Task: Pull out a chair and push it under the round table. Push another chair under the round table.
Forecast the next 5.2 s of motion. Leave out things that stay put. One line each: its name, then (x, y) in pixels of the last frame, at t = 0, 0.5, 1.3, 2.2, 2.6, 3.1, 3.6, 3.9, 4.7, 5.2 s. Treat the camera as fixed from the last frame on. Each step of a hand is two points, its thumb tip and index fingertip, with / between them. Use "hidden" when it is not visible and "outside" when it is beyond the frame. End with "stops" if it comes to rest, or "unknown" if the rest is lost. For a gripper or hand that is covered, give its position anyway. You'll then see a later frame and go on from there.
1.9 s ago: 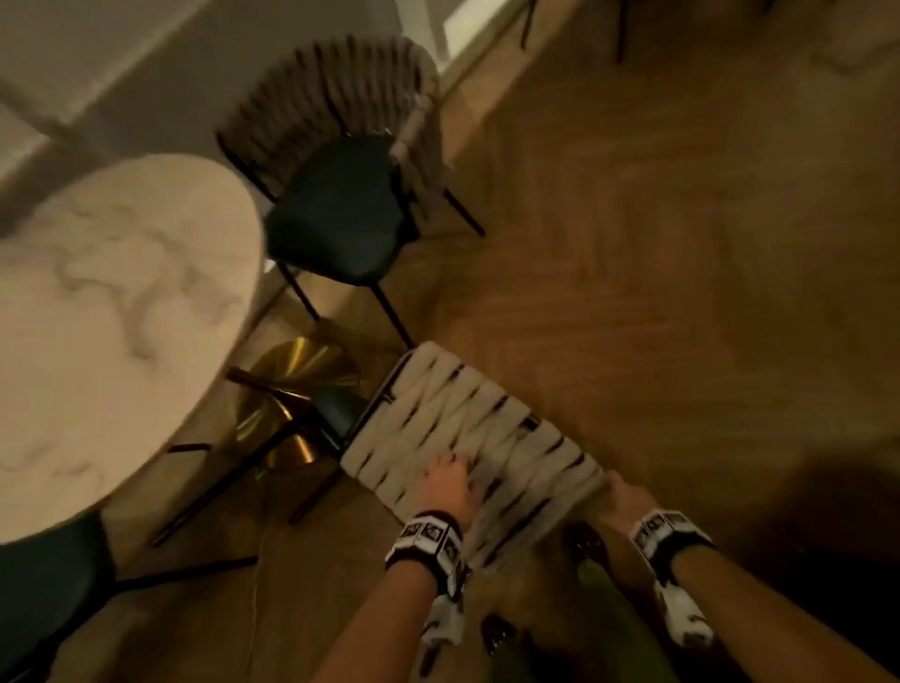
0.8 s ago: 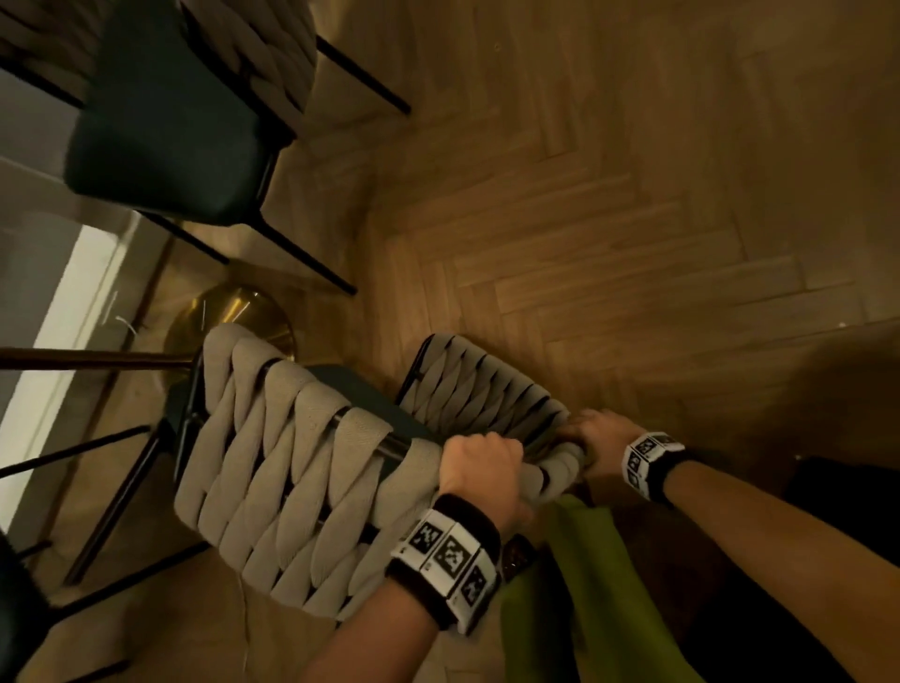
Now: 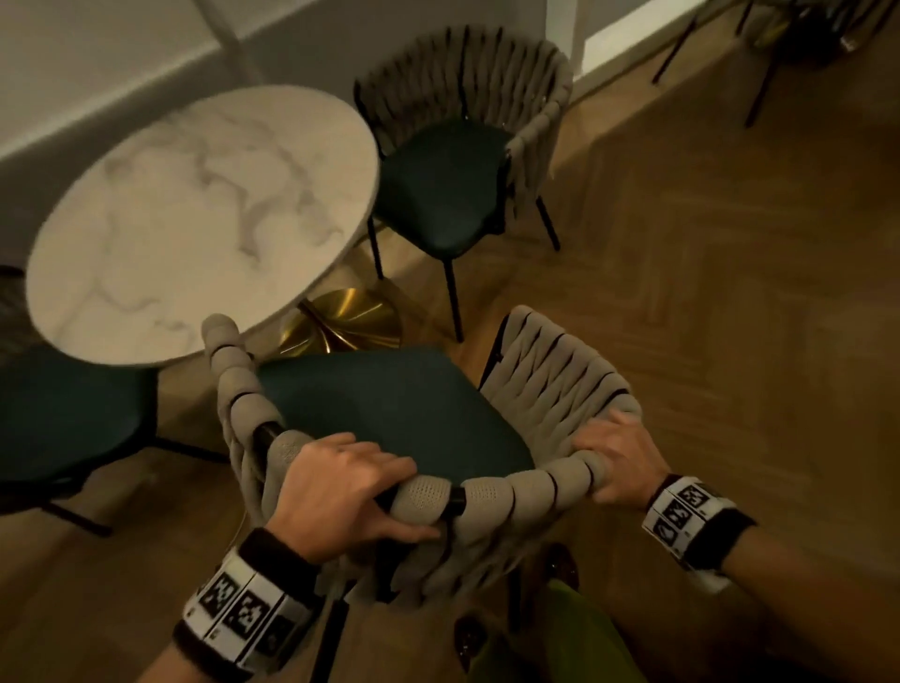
woven grey chair with green seat: (408, 437) (386, 448) (390, 464) (384, 450) (368, 422) (359, 410) (351, 403) stops
left hand: (447, 532)/(411, 501) (263, 638)/(258, 610) outside/(272, 679) (320, 654)/(322, 616) (306, 598)/(301, 566) (303, 563)/(296, 540) (294, 562)/(288, 528) (256, 575)/(258, 533) outside outside
right hand: (586, 485)/(579, 469) (443, 564)/(446, 533) (464, 659)/(443, 618) (460, 557)/(440, 540) (428, 506)/(416, 495) (419, 473)/(406, 465) (400, 492)/(376, 474) (312, 549)/(295, 520) outside outside

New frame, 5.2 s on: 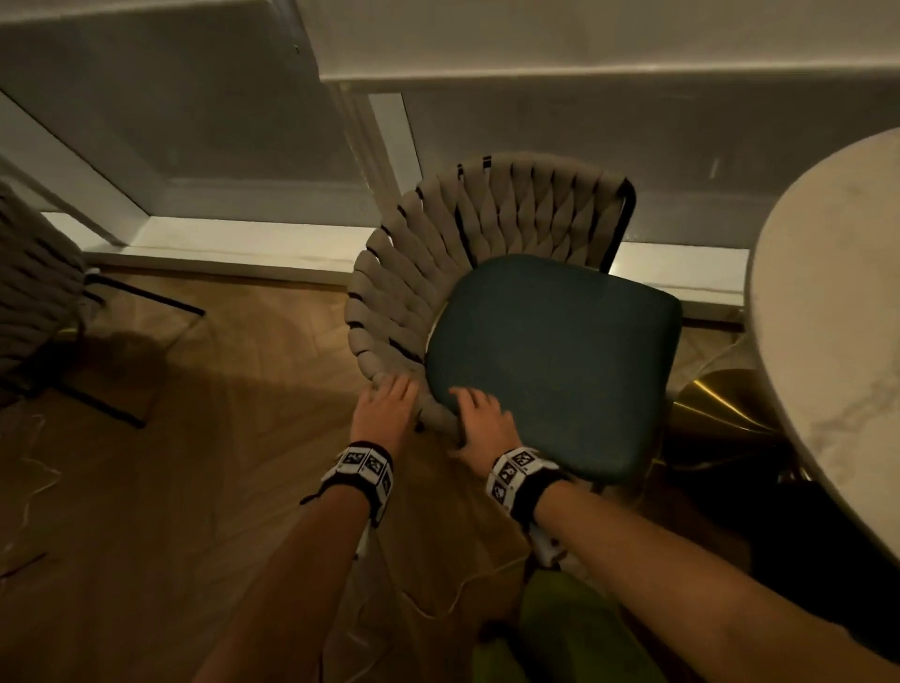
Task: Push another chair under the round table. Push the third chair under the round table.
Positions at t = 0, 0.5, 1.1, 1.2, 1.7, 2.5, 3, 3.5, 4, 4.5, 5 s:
woven grey chair with green seat: (527, 345) (525, 338) (543, 331) (544, 333) (552, 323) (549, 331) (537, 309) stops
left hand: (401, 412)/(414, 377) (421, 411)/(421, 395) (454, 423)/(458, 430) (456, 427)/(462, 435) (469, 411)/(475, 417) (474, 440)/(477, 417) unknown
right hand: (449, 455)/(452, 394) (479, 449)/(468, 414) (537, 458)/(516, 427) (541, 464)/(518, 428) (558, 448)/(536, 418) (544, 469)/(544, 432) unknown

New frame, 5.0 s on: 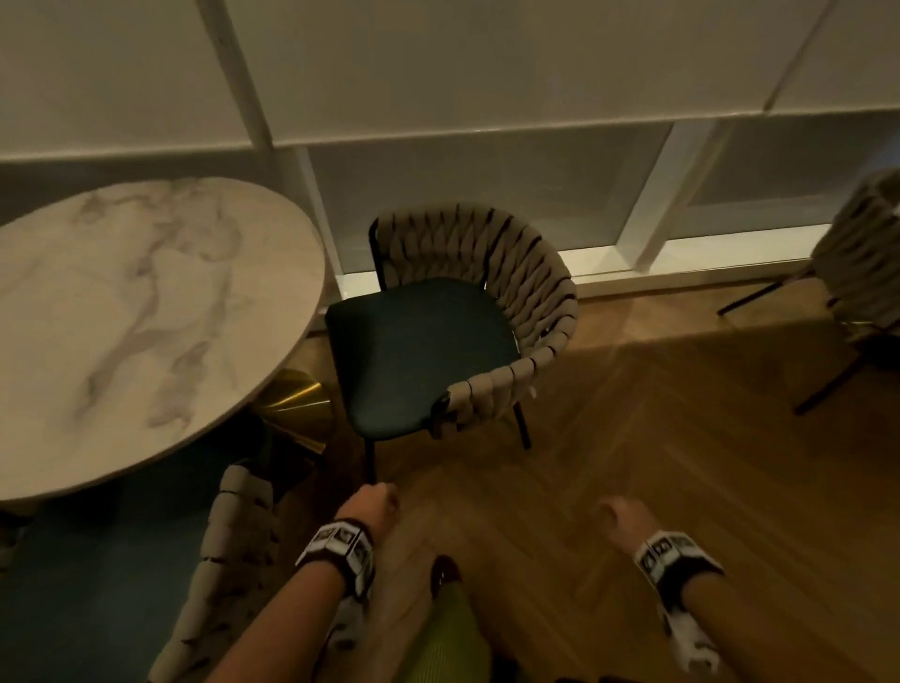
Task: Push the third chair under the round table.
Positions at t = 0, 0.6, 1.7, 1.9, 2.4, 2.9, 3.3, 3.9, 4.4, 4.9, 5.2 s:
woven grey chair with green seat: (127, 577) (127, 577) (127, 577) (127, 577) (127, 577) (127, 577) (127, 577) (130, 590) (151, 585) (141, 593) (136, 600)
woven grey chair with green seat: (439, 341) (447, 322) (421, 307) (422, 311) (422, 316) (422, 318) (428, 325) stops

